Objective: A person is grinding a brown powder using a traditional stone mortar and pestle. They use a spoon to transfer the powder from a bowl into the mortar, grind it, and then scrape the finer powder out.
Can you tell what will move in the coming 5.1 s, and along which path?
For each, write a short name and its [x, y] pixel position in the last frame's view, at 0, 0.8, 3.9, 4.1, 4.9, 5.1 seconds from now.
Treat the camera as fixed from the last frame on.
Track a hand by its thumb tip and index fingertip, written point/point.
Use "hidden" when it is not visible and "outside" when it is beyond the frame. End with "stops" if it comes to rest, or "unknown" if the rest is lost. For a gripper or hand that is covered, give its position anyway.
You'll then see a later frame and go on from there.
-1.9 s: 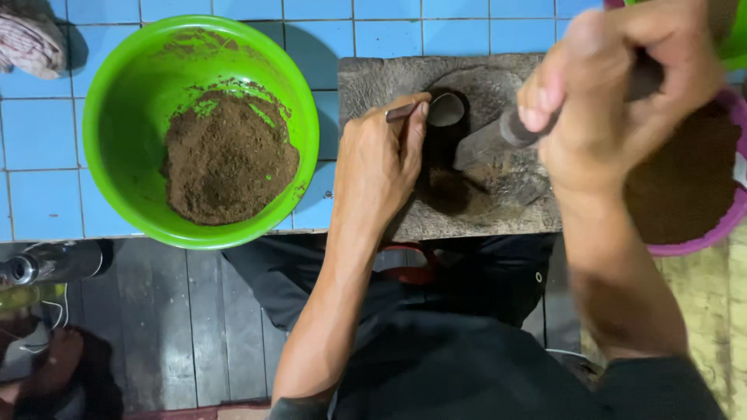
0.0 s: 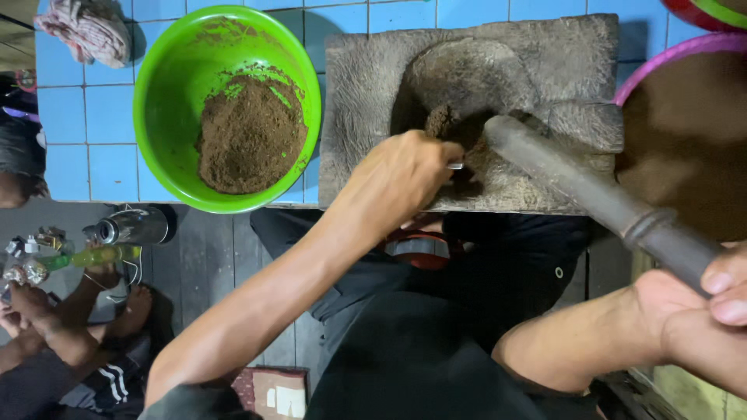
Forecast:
long dark pestle: hidden [619, 206] hidden [616, 193] [553, 115] [578, 112]
metal spoon: [446, 146] [463, 67] [463, 140] [465, 122] [420, 96] [422, 102]
left hand: [436, 153]/[449, 161] [465, 81]/[457, 99] [466, 148]/[469, 136] [445, 129]/[462, 122] [426, 101]/[433, 85] [427, 103]/[436, 85]

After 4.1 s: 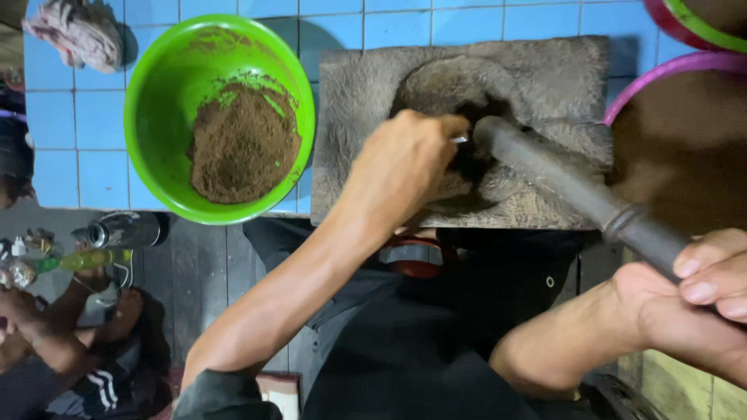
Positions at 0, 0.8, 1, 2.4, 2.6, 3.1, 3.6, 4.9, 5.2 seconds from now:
long dark pestle: [607, 212] [546, 138] [570, 134] [585, 133] [585, 133] [585, 133] [585, 133] [498, 141] [542, 166]
metal spoon: [459, 139] [413, 112] [416, 118] [415, 111] [415, 109] [419, 108] [416, 109] [405, 102] [403, 106]
left hand: [438, 146]/[455, 139] [419, 117]/[427, 101] [420, 120]/[430, 101] [418, 115]/[429, 99] [418, 114]/[429, 100] [421, 113]/[431, 101] [420, 112]/[430, 103] [399, 98]/[410, 88] [399, 99]/[411, 90]
right hand: outside/[728, 306] [699, 130]/[659, 140] outside/[711, 113] [525, 137]/[530, 90] [528, 156]/[533, 89] [567, 180]/[633, 126] [640, 187]/[668, 156] [557, 54]/[567, 98] [713, 125]/[673, 156]

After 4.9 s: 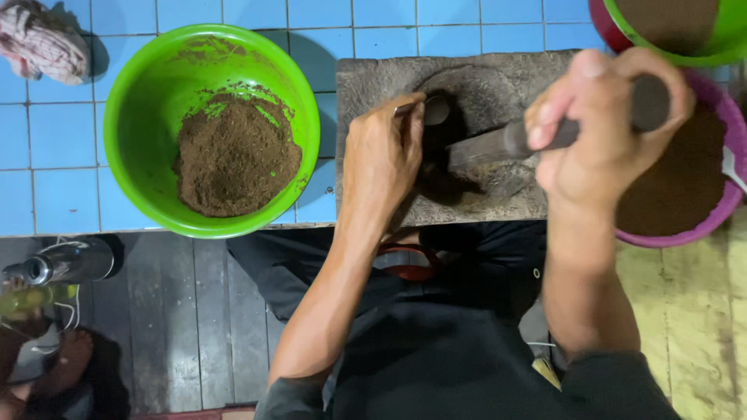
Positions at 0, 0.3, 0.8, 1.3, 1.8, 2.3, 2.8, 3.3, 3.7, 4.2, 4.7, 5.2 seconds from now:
long dark pestle: [521, 138] [560, 157] [524, 159] [522, 152] [612, 220] [614, 224] [616, 219] [610, 220] [609, 220] [610, 219] [612, 220] [614, 210]
metal spoon: [421, 110] [419, 114] [420, 110] [421, 106] [449, 138] [469, 140] [438, 144] [457, 113] [458, 186] [452, 137] [452, 147] [431, 106]
left hand: [418, 105]/[424, 97] [417, 106]/[424, 99] [418, 108]/[424, 99] [418, 107]/[424, 99] [430, 131]/[436, 146] [447, 140]/[443, 167] [427, 146]/[427, 155] [452, 120]/[455, 131] [454, 184]/[469, 160] [439, 124]/[440, 137] [441, 138]/[441, 150] [430, 110]/[423, 124]
right hand: [585, 60]/[588, 97] [710, 112]/[675, 140] [603, 121]/[588, 158] [588, 120]/[576, 154] outside/[716, 303] outside/[709, 307] outside/[704, 301] outside/[702, 304] outside/[697, 303] outside/[695, 302] outside/[698, 300] [713, 283]/[690, 299]

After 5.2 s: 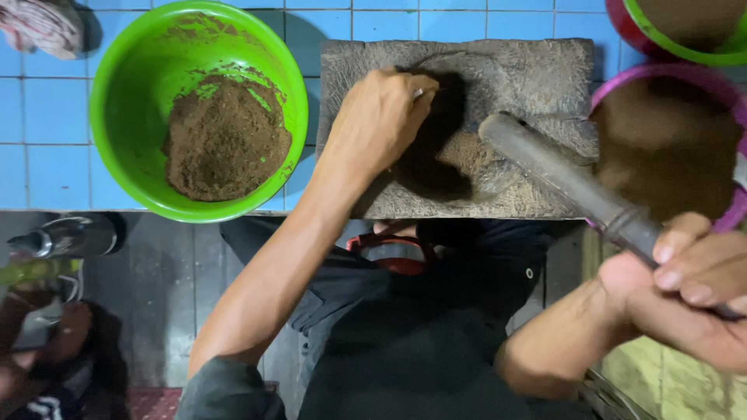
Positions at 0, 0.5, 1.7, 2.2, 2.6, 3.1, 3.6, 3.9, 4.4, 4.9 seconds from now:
long dark pestle: [607, 212] [492, 135] [504, 147] [491, 146] [553, 162] [543, 165] [544, 156] [500, 163] [606, 220] [604, 220]
metal spoon: [420, 93] [413, 99] [416, 104] [417, 108] [417, 112] [417, 116] [418, 109] [403, 115] [442, 113] [469, 153]
left hand: [419, 97]/[411, 112] [410, 102]/[424, 94] [413, 105]/[427, 91] [414, 108]/[426, 94] [413, 108]/[425, 95] [417, 112]/[429, 100] [417, 111]/[427, 97] [417, 111]/[430, 93] [445, 112]/[455, 92] [460, 155]/[475, 144]
right hand: [705, 297]/[680, 311] [593, 145]/[569, 147] [581, 98]/[576, 134] [593, 133]/[549, 145] [588, 201]/[622, 196] [665, 201]/[626, 205] [561, 174]/[610, 194] [577, 147]/[561, 193] [685, 299]/[686, 309] [720, 340]/[681, 314]

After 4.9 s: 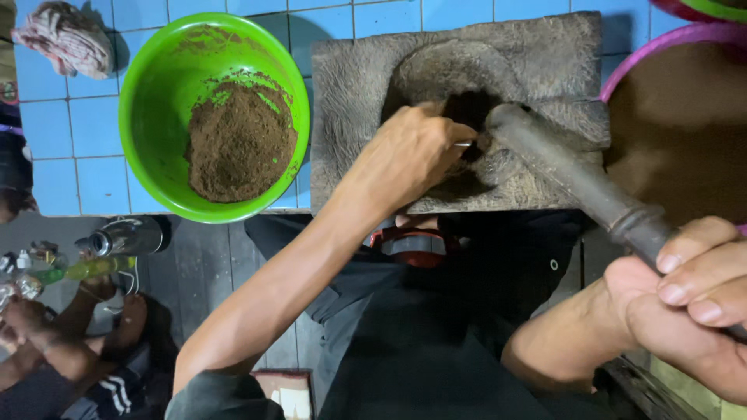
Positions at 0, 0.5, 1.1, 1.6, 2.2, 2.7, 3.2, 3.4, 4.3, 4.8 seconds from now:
metal spoon: [465, 145] [428, 132] [396, 147] [453, 107] [399, 110] [409, 128] [396, 148] [413, 155] [435, 149] [451, 143]
left hand: [455, 147]/[471, 135] [416, 127]/[439, 121] [400, 146]/[409, 135] [436, 93]/[455, 95] [401, 103]/[423, 97] [421, 115]/[433, 99] [398, 129]/[400, 125] [381, 151]/[394, 161] [437, 154]/[445, 138] [440, 155]/[446, 146]
right hand: [740, 344]/[703, 314] outside/[704, 306] outside/[705, 308] outside/[712, 315] [739, 366]/[703, 297] [742, 341]/[698, 305] [733, 333]/[699, 302] [735, 342]/[696, 304] [734, 364]/[703, 296] outside/[705, 286]

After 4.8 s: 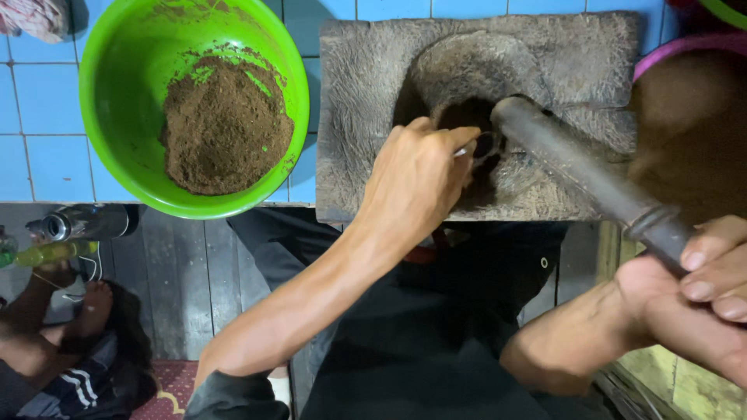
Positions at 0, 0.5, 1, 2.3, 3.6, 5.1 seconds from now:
long dark pestle: [630, 210] [643, 220] [655, 230] [635, 214] [634, 213] [580, 135]
metal spoon: [474, 147] [498, 144] [500, 185] [423, 138] [463, 138] [424, 80]
left hand: [462, 159]/[468, 149] [499, 144]/[505, 118] [506, 175]/[514, 170] [408, 130]/[439, 107] [452, 147]/[454, 153] [423, 80]/[432, 68]

